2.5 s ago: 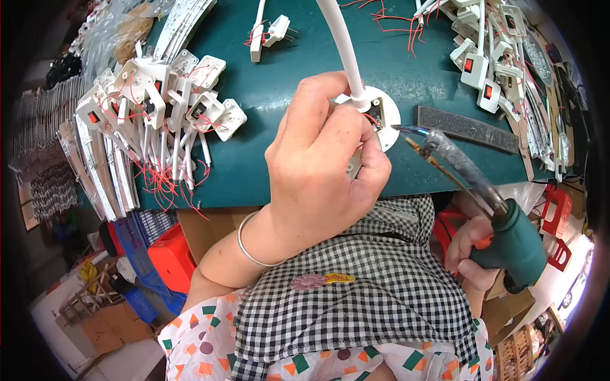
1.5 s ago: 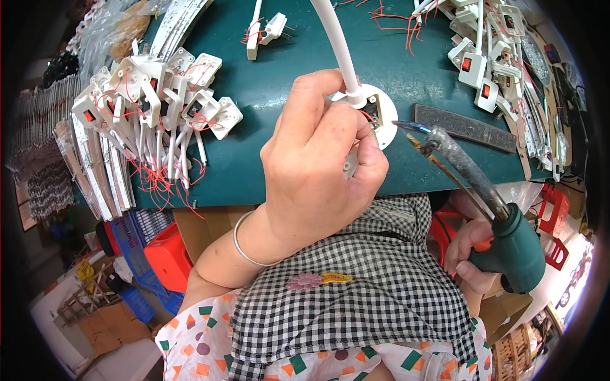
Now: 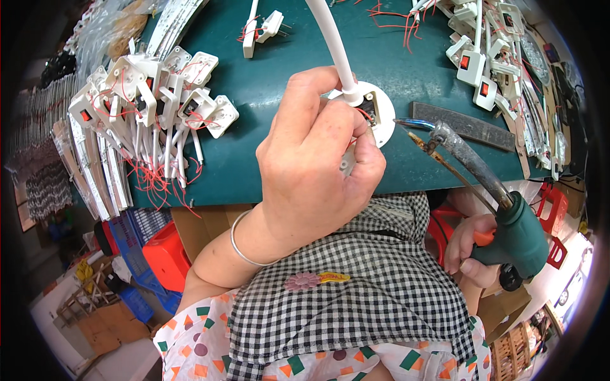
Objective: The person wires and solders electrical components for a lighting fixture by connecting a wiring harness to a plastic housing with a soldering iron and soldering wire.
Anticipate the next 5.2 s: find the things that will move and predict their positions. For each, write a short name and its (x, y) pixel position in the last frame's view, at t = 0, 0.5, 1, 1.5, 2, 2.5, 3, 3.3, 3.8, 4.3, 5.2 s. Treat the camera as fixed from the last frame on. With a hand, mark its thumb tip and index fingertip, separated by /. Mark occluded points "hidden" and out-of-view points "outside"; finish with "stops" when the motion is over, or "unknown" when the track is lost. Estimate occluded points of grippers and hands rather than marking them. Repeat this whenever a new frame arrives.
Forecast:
green soldering gun: (505, 210) (521, 204) (584, 198) (572, 154) (560, 122) stops
white switch housing with tube and red wires: (362, 108) (357, 108) (339, 113) (335, 113) (324, 118) (343, 108) (348, 104) (346, 106) (349, 116) (347, 117) (303, 105)
knife with plastic-wrapped handle: hidden hidden (567, 140) (567, 140) (567, 146) (553, 144) (546, 179) (445, 176) (449, 180) (471, 189) (447, 191)
left hand: (355, 131)/(357, 125) (352, 135)/(354, 129) (336, 134)/(339, 133) (329, 132)/(331, 131) (322, 134)/(324, 134) (341, 126)/(341, 123) (343, 126)/(345, 123) (343, 126)/(345, 123) (346, 139)/(351, 133) (343, 136)/(348, 133) (302, 125)/(297, 118)
right hand: (460, 273)/(477, 216) (470, 268)/(488, 210) (566, 225)/(565, 182) (568, 165)/(559, 149) (553, 145)/(555, 140) (546, 144)/(551, 138) (547, 184)/(540, 164) (439, 186)/(433, 165) (405, 193)/(427, 176) (437, 175)/(433, 168) (438, 175)/(428, 169)

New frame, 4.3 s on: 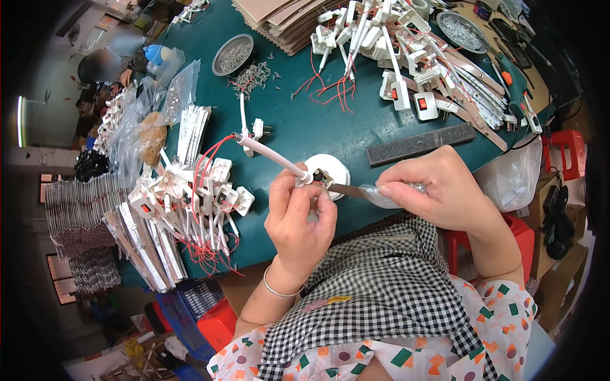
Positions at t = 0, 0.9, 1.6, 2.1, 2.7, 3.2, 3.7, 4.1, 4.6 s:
white switch housing with tube and red wires: (316, 180) (288, 181) (289, 195) (348, 189) (352, 210) (355, 211) (364, 215) (380, 209) (437, 199)
knife with plastic-wrapped handle: (374, 194) (379, 201) (533, 72) (530, 76) (527, 81) stops
left hand: (319, 193)/(318, 190) (291, 194)/(286, 191) (284, 210)/(286, 207) (343, 211)/(340, 209) (344, 226)/(343, 223) (345, 220)/(345, 226) (343, 223)/(346, 224) (317, 200)/(321, 185) (339, 237)/(338, 224)
right hand: (385, 194)/(387, 190) (397, 193)/(391, 192) (534, 75)/(538, 74) (365, 228)/(353, 170) (361, 237)/(348, 186) (364, 244)/(353, 186) (370, 247)/(364, 183) (397, 227)/(382, 170) (481, 155)/(432, 150)

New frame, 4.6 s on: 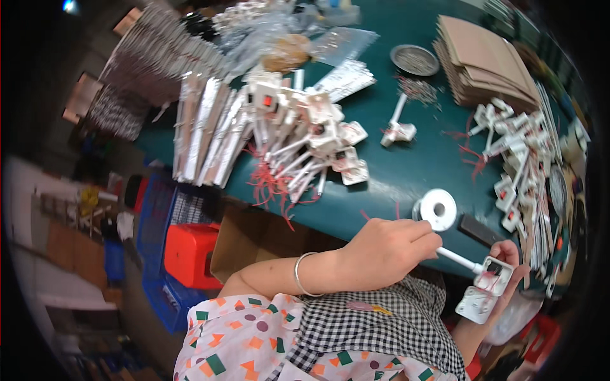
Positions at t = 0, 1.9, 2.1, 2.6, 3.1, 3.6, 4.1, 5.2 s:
white switch housing with tube and red wires: (506, 194) (518, 235) (510, 240) (482, 242) (455, 245) (460, 243) (458, 243) (429, 253)
left hand: (420, 257)/(432, 246) (442, 232)/(456, 219) (470, 239)/(486, 204) (448, 263)/(461, 243) (429, 275)/(441, 250) (426, 270)/(434, 228) (423, 271)/(429, 228) (435, 254)/(436, 246)
right hand: (526, 268)/(499, 245) (520, 241)/(515, 221) (509, 245)/(498, 221) (485, 245)/(465, 228) (450, 254)/(454, 226) (449, 259)/(464, 227) (449, 258)/(461, 226) (480, 217)/(483, 211)

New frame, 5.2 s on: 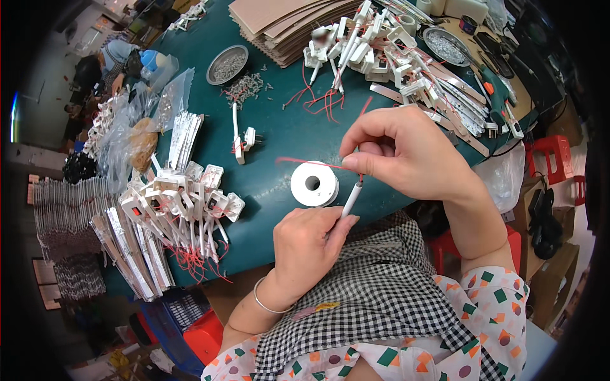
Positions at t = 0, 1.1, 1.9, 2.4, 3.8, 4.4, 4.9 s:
white switch housing with tube and red wires: (334, 231) (337, 235) (335, 239) (338, 236) (332, 243) (332, 241) (329, 245)
left hand: (350, 221)/(345, 214) (356, 226)/(350, 219) (353, 229)/(343, 223) (355, 227)/(346, 222) (351, 226)/(339, 229) stops
right hand: (349, 166)/(353, 155) (365, 172)/(372, 171) (369, 176)/(369, 170) (370, 171)/(371, 168) (357, 194)/(357, 195) (354, 181)/(354, 183) (351, 198)/(357, 201)

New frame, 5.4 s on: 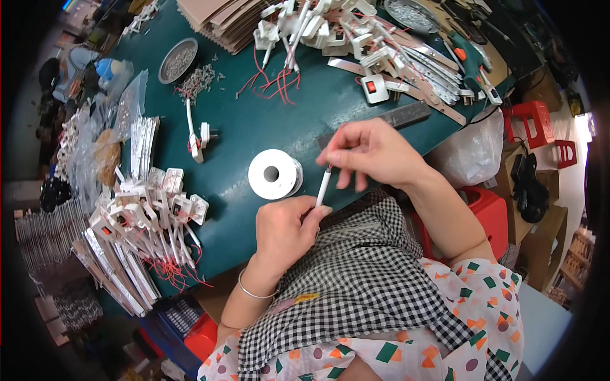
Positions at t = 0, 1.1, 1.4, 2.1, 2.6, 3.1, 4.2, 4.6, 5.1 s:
white switch housing with tube and red wires: (313, 224) (305, 229) (303, 224) (300, 225) (286, 214) (275, 209) (273, 213) (280, 214) (267, 214)
left hand: (322, 208)/(316, 207) (294, 203)/(291, 201) (286, 204)/(281, 202) (284, 200)/(281, 201) (273, 185)/(229, 167) (285, 212)/(266, 181) (267, 203)/(267, 201) (280, 208)/(277, 206) (263, 211)/(263, 208)
right hand: (330, 157)/(332, 161) (326, 233)/(322, 224) (320, 223)/(317, 217) (315, 221)/(316, 219) (308, 210)/(305, 207) (283, 191)/(279, 185) (298, 187)/(304, 188) (301, 203)/(300, 194) (284, 207)/(287, 202)

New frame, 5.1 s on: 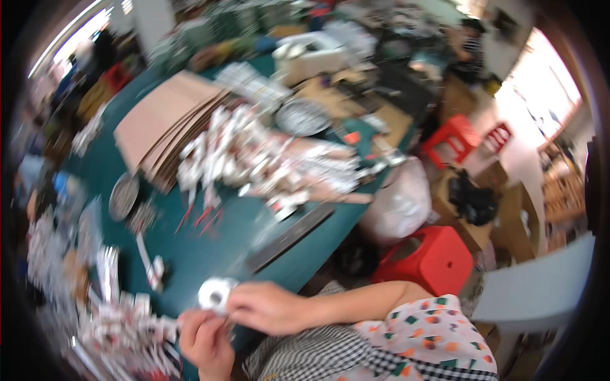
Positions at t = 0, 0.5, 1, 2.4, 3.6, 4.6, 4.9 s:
green soldering gun: (357, 133) (357, 133) (357, 133) (357, 133) (373, 121) (342, 278) (339, 282)
white switch housing with tube and red wires: (225, 324) (229, 307) (219, 311) (224, 305) (224, 306) (233, 306) (234, 307)
left hand: (221, 322)/(221, 320) (222, 317)/(221, 315) (218, 306)/(217, 302) (230, 315)/(224, 314) (228, 318)/(225, 314) (235, 313)/(231, 315) (236, 313)/(232, 316)
right hand: (236, 317)/(238, 312) (239, 313)/(232, 303) (229, 307)/(218, 298) (241, 312)/(219, 294) (369, 136)/(370, 136) (374, 311)/(347, 278) (368, 313)/(343, 287)

